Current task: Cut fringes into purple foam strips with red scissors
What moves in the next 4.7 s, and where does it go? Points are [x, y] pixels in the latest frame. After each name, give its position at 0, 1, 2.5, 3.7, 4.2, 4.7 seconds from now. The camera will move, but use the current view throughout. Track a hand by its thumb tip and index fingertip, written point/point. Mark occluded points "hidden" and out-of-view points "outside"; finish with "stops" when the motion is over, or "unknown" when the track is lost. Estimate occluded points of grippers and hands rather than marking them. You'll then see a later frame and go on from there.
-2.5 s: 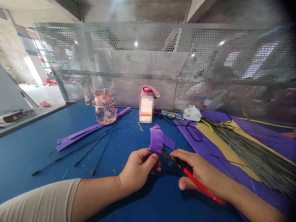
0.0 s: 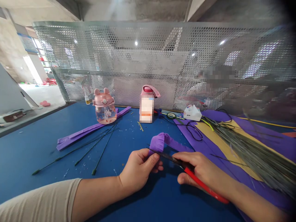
right hand: [173, 177]/[173, 168] [176, 184]/[171, 157] [175, 172]/[176, 167] [173, 177]/[175, 169] [173, 171]/[175, 168] [180, 189]/[171, 160]

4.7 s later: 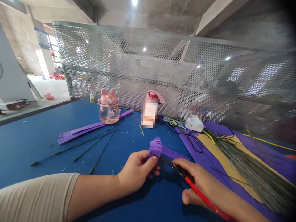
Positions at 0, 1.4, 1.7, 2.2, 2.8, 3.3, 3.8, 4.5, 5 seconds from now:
red-handled scissors: [187, 179] [179, 173] [177, 163] [168, 163] [172, 166] [174, 168] [177, 168] [180, 169] [180, 169]
purple fringed foam strip: [157, 148] [157, 148] [155, 140] [153, 138] [156, 138] [157, 140] [153, 138] [156, 138] [157, 139]
left hand: [161, 156]/[159, 164] [160, 158]/[157, 163] [158, 143]/[155, 146] [154, 142]/[149, 144] [156, 145]/[152, 146] [159, 144]/[152, 147] [156, 140]/[150, 144] [159, 144]/[153, 148] [158, 145]/[152, 149]
right hand: [178, 199]/[170, 168] [167, 183]/[166, 166] [165, 167]/[159, 157] [156, 171]/[156, 153] [158, 174]/[159, 154] [160, 173]/[158, 157] [167, 176]/[160, 162] [171, 182]/[161, 163] [170, 177]/[164, 166]

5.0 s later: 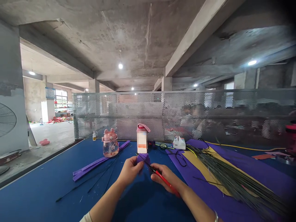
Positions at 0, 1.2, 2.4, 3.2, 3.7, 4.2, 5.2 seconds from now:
red-handled scissors: [158, 173] [159, 172] [161, 173] [168, 164] [167, 172] [166, 174] [161, 173]
purple fringed foam strip: [144, 158] [143, 159] [141, 159] [145, 166] [142, 158] stops
left hand: [145, 162]/[143, 167] [142, 158]/[142, 161] [142, 157]/[141, 160] [144, 166]/[143, 169] [140, 157]/[140, 158] [143, 158]/[141, 160] [145, 159]/[144, 163]
right hand: [151, 177]/[151, 177] [151, 180]/[150, 172] [153, 185]/[153, 172] [165, 162]/[159, 162] [160, 179]/[162, 178] [158, 180]/[160, 178] [153, 176]/[153, 176]

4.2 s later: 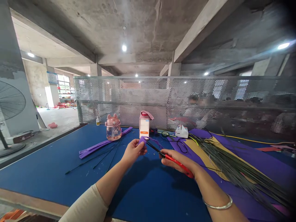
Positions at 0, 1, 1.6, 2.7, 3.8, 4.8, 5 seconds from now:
red-handled scissors: [168, 157] [162, 156] [159, 155] stops
right hand: [160, 162]/[161, 160] [155, 158]/[155, 158] [151, 155]/[153, 158] [155, 159]/[154, 158] [151, 157]/[154, 158] [155, 160]/[152, 156] [154, 159]/[153, 157]

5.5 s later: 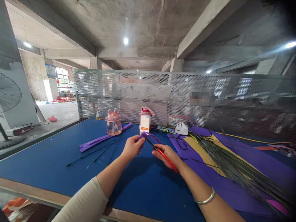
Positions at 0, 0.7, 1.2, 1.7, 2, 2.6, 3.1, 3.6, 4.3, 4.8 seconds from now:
right hand: [151, 152]/[153, 154] [153, 152]/[154, 153] [156, 154]/[154, 153] [153, 153]/[156, 155] [151, 153]/[154, 154] [153, 152]/[155, 153] [157, 153]/[155, 153] [155, 154]/[154, 153] [152, 153]/[154, 154] [151, 153]/[154, 154]

